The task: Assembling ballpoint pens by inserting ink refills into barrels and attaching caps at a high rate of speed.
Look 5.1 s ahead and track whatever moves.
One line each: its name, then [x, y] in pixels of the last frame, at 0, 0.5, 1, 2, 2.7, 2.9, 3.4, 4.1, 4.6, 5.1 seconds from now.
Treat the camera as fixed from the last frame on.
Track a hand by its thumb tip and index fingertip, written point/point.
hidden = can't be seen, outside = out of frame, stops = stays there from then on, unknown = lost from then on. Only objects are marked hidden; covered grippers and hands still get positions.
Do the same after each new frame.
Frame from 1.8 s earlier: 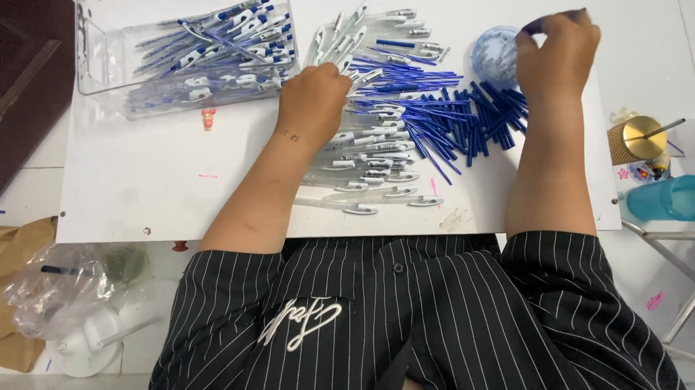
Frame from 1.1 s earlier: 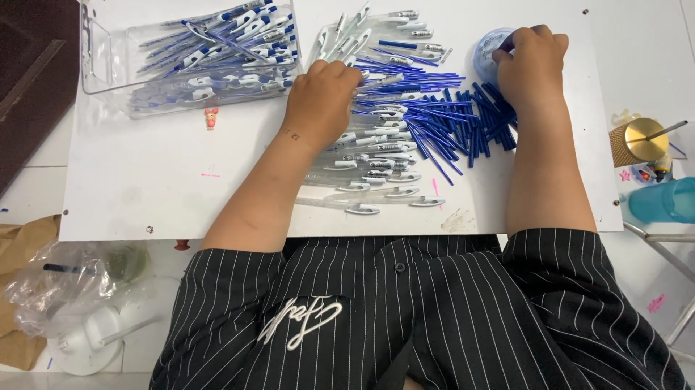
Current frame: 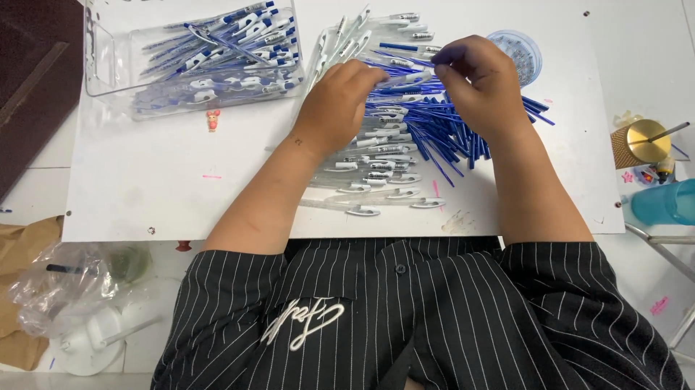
clear pen barrel with white clip: [391, 82] [389, 80] [391, 89] [370, 64] [380, 77] [385, 67] [352, 39] [347, 38] [391, 68] [387, 75]
short blue pen cap: hidden hidden hidden hidden hidden hidden hidden [435, 76] [440, 56] [435, 62]
left hand: [355, 96]/[386, 78] [363, 90]/[385, 74] [377, 99]/[390, 84] [355, 77]/[364, 68] [356, 93]/[375, 76] [366, 83]/[375, 75] [345, 57]/[357, 54] [346, 54]/[356, 51] [374, 83]/[386, 69] [375, 87]/[387, 72]
right hand: [442, 67]/[435, 61] [433, 72]/[429, 61] [429, 76]/[416, 77] [455, 61]/[448, 60] [453, 51]/[443, 56] [441, 62]/[446, 16] [441, 95]/[442, 91] [436, 81]/[437, 85] [456, 56]/[449, 51] [450, 60]/[456, 52]

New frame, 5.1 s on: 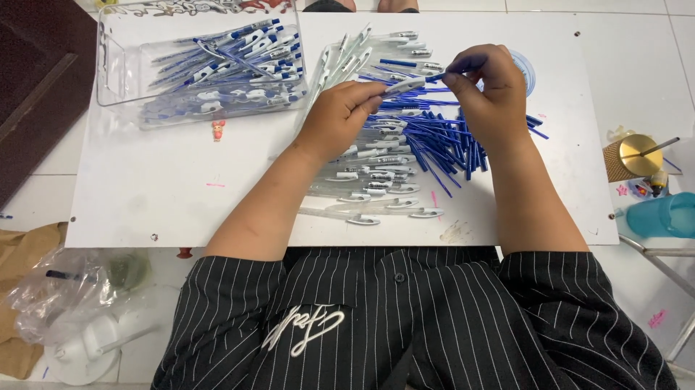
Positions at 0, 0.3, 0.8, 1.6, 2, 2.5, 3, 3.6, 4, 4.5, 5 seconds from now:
clear pen barrel with white clip: [389, 90] [393, 95] [391, 92] [348, 42] hidden hidden hidden hidden hidden hidden hidden
clear pen barrel with white clip: hidden hidden hidden hidden hidden [356, 102] [370, 98] [374, 101] [374, 100] [376, 100] [382, 101]
short blue pen cap: [434, 78] [432, 86] [432, 81] [383, 26] hidden hidden hidden hidden hidden hidden hidden
left hand: [376, 101]/[389, 87] [380, 106]/[391, 93] [379, 103]/[390, 92] [316, 62]/[337, 45] [304, 43]/[302, 14] [336, 110]/[343, 113] [351, 108]/[363, 100] [354, 109]/[372, 99] [350, 109]/[374, 97] [351, 110]/[377, 96] [354, 110]/[382, 95]
right hand: [448, 77]/[454, 69] [431, 89]/[438, 81] [437, 82]/[432, 75] [480, 54]/[448, 55] [478, 50]/[471, 44] [509, 61]/[508, 60] [488, 71]/[494, 67] [454, 72]/[457, 50] [457, 75]/[455, 72] [429, 87]/[425, 83] [413, 93]/[414, 91]

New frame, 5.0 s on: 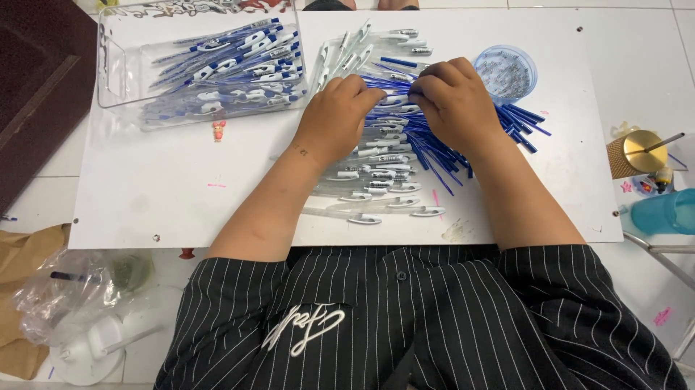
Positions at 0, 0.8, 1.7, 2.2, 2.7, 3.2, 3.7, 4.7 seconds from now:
clear pen barrel with white clip: [382, 101] [377, 89] [381, 93] [356, 61] [373, 77] [377, 81] [387, 91] [386, 98]
short blue pen cap: hidden hidden hidden hidden [429, 103] [435, 72] [424, 83] [422, 92]
left hand: [354, 110]/[382, 95] [361, 101]/[381, 81] [352, 106]/[385, 87] [340, 76]/[354, 48] [365, 90]/[376, 69] [370, 93]/[380, 71] [376, 104]/[392, 82] [376, 111]/[393, 88]
right hand: [413, 93]/[414, 91] [437, 90]/[437, 87] [435, 73]/[424, 75] [435, 97]/[435, 88] [429, 109]/[432, 109] [444, 75]/[438, 73] [430, 91]/[419, 71] [434, 87]/[427, 62]

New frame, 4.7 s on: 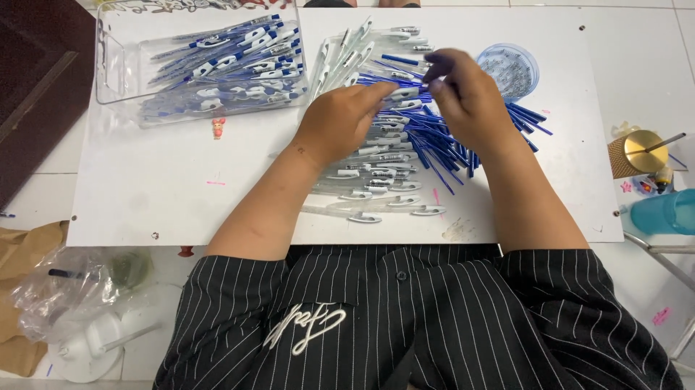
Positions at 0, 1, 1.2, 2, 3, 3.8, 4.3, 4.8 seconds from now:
clear pen barrel with white clip: [388, 96] [392, 105] [381, 78] hidden hidden hidden hidden hidden
short blue pen cap: [424, 90] [424, 102] [419, 75] hidden hidden hidden hidden hidden
left hand: [377, 109]/[395, 86] [385, 109]/[399, 98] [369, 88]/[387, 75] [371, 125]/[364, 126] [372, 113]/[367, 114] [376, 113]/[371, 114] stops
right hand: [436, 85]/[429, 60] [420, 82]/[426, 117] [444, 70]/[423, 78] [489, 67]/[493, 68] [505, 77]/[499, 68] [506, 67]/[512, 67] [503, 83]/[503, 85] [501, 85]/[500, 93]

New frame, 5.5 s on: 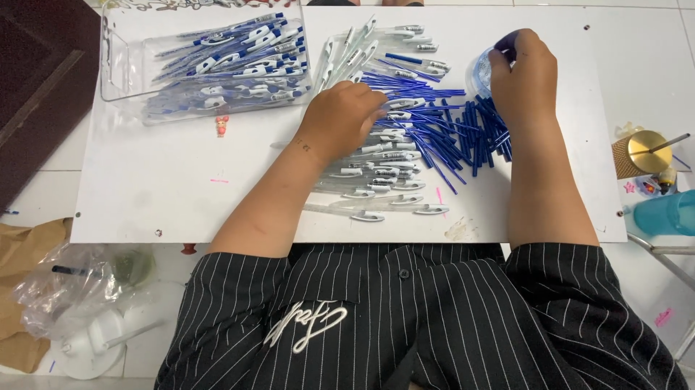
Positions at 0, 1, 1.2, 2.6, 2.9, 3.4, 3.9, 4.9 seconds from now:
clear pen barrel with white clip: [386, 113] [387, 96] [387, 96] [384, 88] [385, 89] [377, 80] [376, 80] [383, 92]
thin blue ink refill: hidden hidden hidden hidden [406, 106] [426, 62] [452, 53] hidden
left hand: [382, 114]/[382, 109] [380, 107]/[386, 94] [384, 108]/[387, 96] [379, 98]/[382, 84] [377, 99]/[382, 86] [375, 89]/[378, 75] [373, 88]/[376, 75] [382, 101]/[384, 87]
right hand: [497, 52]/[498, 49] [426, 88]/[417, 81] [424, 88]/[415, 81] [417, 120]/[431, 109] [426, 117]/[425, 112] [465, 69]/[457, 62] [513, 44]/[499, 36] [444, 111]/[454, 107]

